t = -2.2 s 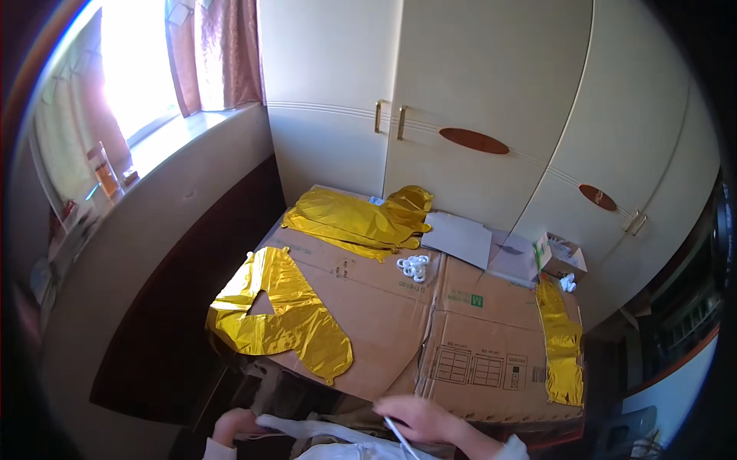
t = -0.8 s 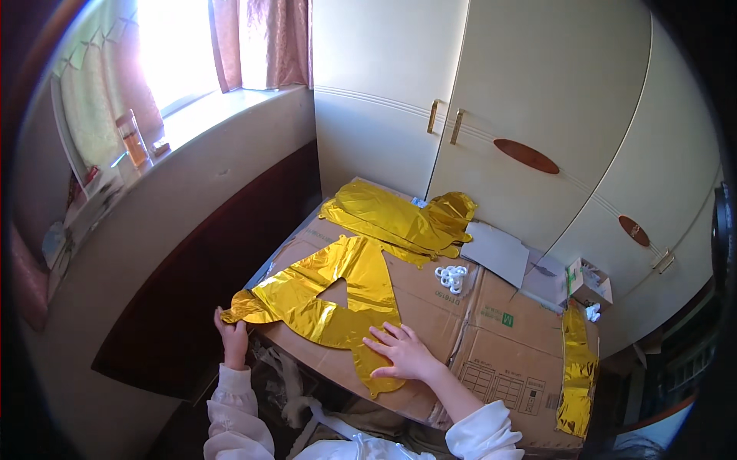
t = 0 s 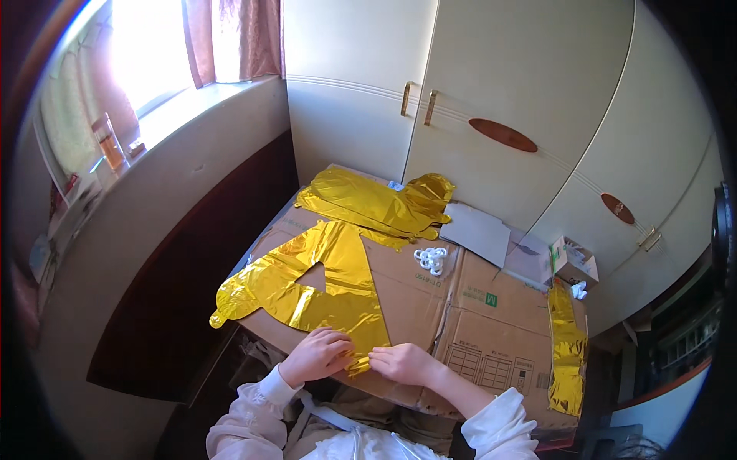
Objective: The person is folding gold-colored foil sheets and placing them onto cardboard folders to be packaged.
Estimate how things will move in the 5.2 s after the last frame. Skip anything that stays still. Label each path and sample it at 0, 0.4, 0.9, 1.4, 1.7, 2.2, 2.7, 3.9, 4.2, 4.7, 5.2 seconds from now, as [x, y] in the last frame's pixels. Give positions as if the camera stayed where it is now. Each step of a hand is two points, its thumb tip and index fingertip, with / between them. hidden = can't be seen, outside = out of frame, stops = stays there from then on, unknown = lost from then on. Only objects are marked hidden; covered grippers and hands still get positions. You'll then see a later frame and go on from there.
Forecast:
gold foil letter A balloon: [328, 293] [333, 292] [324, 287] [258, 232] [199, 190] [192, 158] [447, 362] [516, 354] [416, 363] stops
gold foil letter balloon: [567, 345] [567, 345] [567, 345] [567, 345] [567, 345] [567, 345] [567, 345] [568, 355] [569, 352] [574, 353] [606, 355]
left hand: [350, 360]/[351, 348] [358, 369]/[352, 352] [318, 328]/[315, 329] [177, 205]/[181, 205] [116, 173]/[121, 174] [209, 161]/[212, 151] [470, 423]/[475, 407] [476, 338]/[495, 318] [519, 368]/[537, 354] [546, 378]/[555, 362] [541, 390]/[557, 374]
right hand: [378, 368]/[373, 361] [370, 356]/[370, 351] [365, 362]/[365, 339] [345, 342]/[339, 317] [318, 304]/[323, 274] [343, 291]/[351, 271] [479, 367]/[492, 337] [545, 383]/[546, 384] [547, 380]/[550, 382] [561, 374]/[562, 371] [646, 331]/[645, 332]

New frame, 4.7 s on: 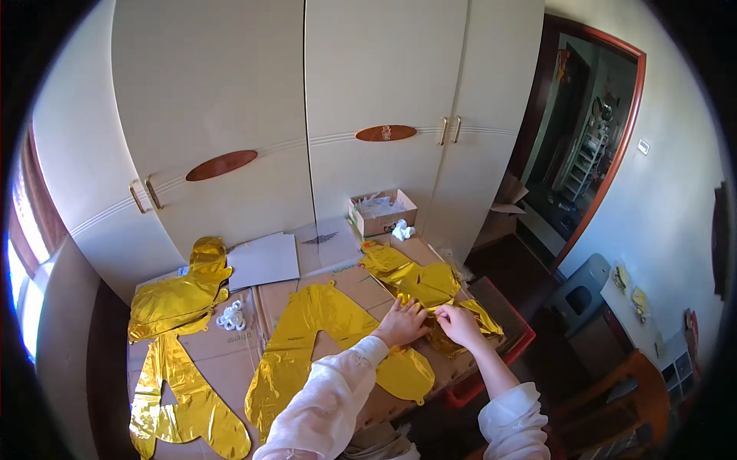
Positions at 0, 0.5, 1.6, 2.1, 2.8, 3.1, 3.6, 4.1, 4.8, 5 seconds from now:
gold foil letter balloon: [435, 290] [468, 269] [340, 372] [354, 373] [325, 358] [328, 366] [315, 381] stops
left hand: [428, 331]/[425, 310] [432, 343]/[437, 318] [295, 353]/[290, 351] [314, 374]/[325, 381] [280, 336]/[262, 312] [294, 348]/[271, 317] [312, 363]/[298, 327] [282, 348]/[270, 320] [195, 316]/[191, 305] [196, 318]/[192, 306]
right hand: [439, 317]/[438, 313] [495, 215]/[496, 216] [315, 331]/[311, 325] [320, 444]/[321, 439] [316, 439]/[300, 425] [352, 381]/[347, 360] [382, 369]/[381, 344] [378, 367]/[375, 346] [207, 311]/[203, 302] [213, 309]/[213, 306]

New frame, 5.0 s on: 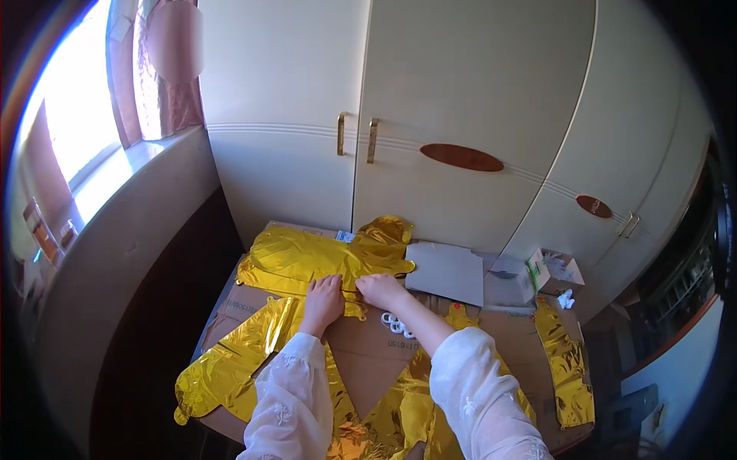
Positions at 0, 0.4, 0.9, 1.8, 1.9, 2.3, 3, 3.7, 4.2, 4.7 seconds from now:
gold foil letter balloon: [328, 259] [325, 261] [323, 261] [325, 260] [326, 259] [327, 258] [326, 253] [390, 117] [463, 266] [495, 435]
left hand: [339, 292]/[339, 278] [342, 286]/[340, 286] [345, 282]/[340, 283] [345, 288]/[344, 284] [349, 289]/[346, 285] [336, 277]/[334, 277] [339, 278]/[336, 270] [373, 312]/[370, 288] [383, 323]/[376, 321] [447, 380]/[454, 379]
right hand: [363, 292]/[364, 288] [359, 280]/[362, 278] [361, 278]/[364, 274] [366, 284]/[369, 281] [365, 283]/[367, 279] [385, 280]/[382, 260] [367, 263]/[363, 258] [454, 127]/[455, 145] [578, 263]/[580, 263] outside

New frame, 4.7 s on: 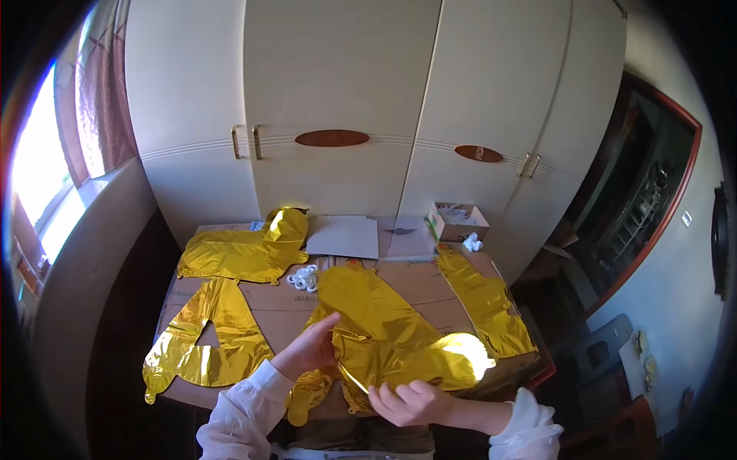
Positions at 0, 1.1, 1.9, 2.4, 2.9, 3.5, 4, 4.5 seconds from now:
gold foil letter balloon: [397, 362] [384, 347] [382, 345] [379, 347] [380, 348] [377, 349] [379, 353] [389, 360]
left hand: [336, 315]/[351, 318] [345, 333]/[339, 304] [368, 355]/[370, 326] [366, 354]/[369, 326] [366, 355]/[368, 326] [367, 355]/[366, 325] [368, 354]/[360, 317] [384, 357]/[383, 333]
right hand: [387, 397]/[377, 388] [408, 407]/[403, 404] [409, 384]/[411, 372] [395, 320]/[404, 309] [400, 322]/[408, 319] [393, 334]/[391, 324] [389, 349]/[383, 315] [391, 352]/[385, 308]

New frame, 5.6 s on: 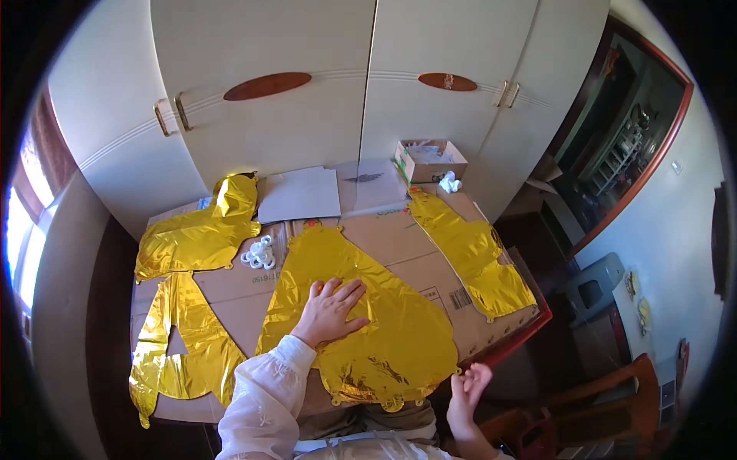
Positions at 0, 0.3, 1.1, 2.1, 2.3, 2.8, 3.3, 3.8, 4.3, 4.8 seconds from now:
gold foil letter balloon: [378, 331] [379, 330] [358, 340] [359, 343] stops
right hand: [449, 374]/[470, 362] [436, 388]/[429, 381] [373, 402]/[362, 380] [377, 386]/[374, 357] [378, 386]/[374, 358] [379, 382]/[375, 352] [383, 383]/[372, 338] [388, 388]/[380, 364] [396, 398]/[378, 371] [400, 387]/[380, 372]

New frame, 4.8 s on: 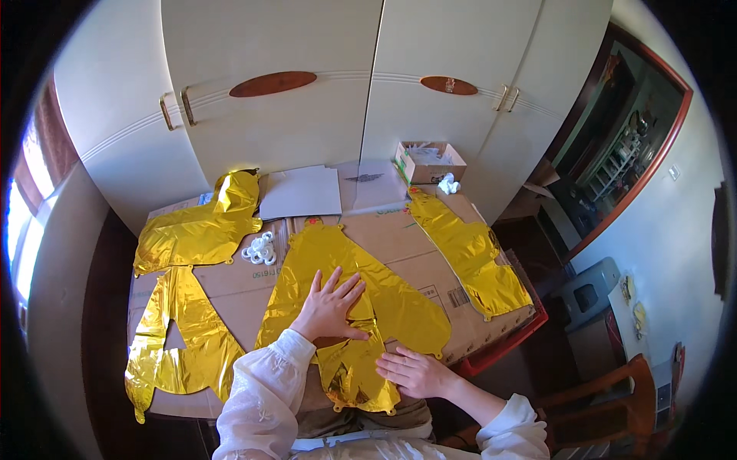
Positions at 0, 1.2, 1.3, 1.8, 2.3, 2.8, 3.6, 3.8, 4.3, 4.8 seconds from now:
right hand: [399, 385]/[379, 368] [377, 367]/[369, 345] [377, 367]/[370, 346] [384, 367]/[377, 348] [388, 368]/[382, 356] [386, 370]/[381, 357] [402, 389]/[390, 383] [403, 396]/[396, 392] [388, 332]/[382, 309] [381, 336]/[379, 310]

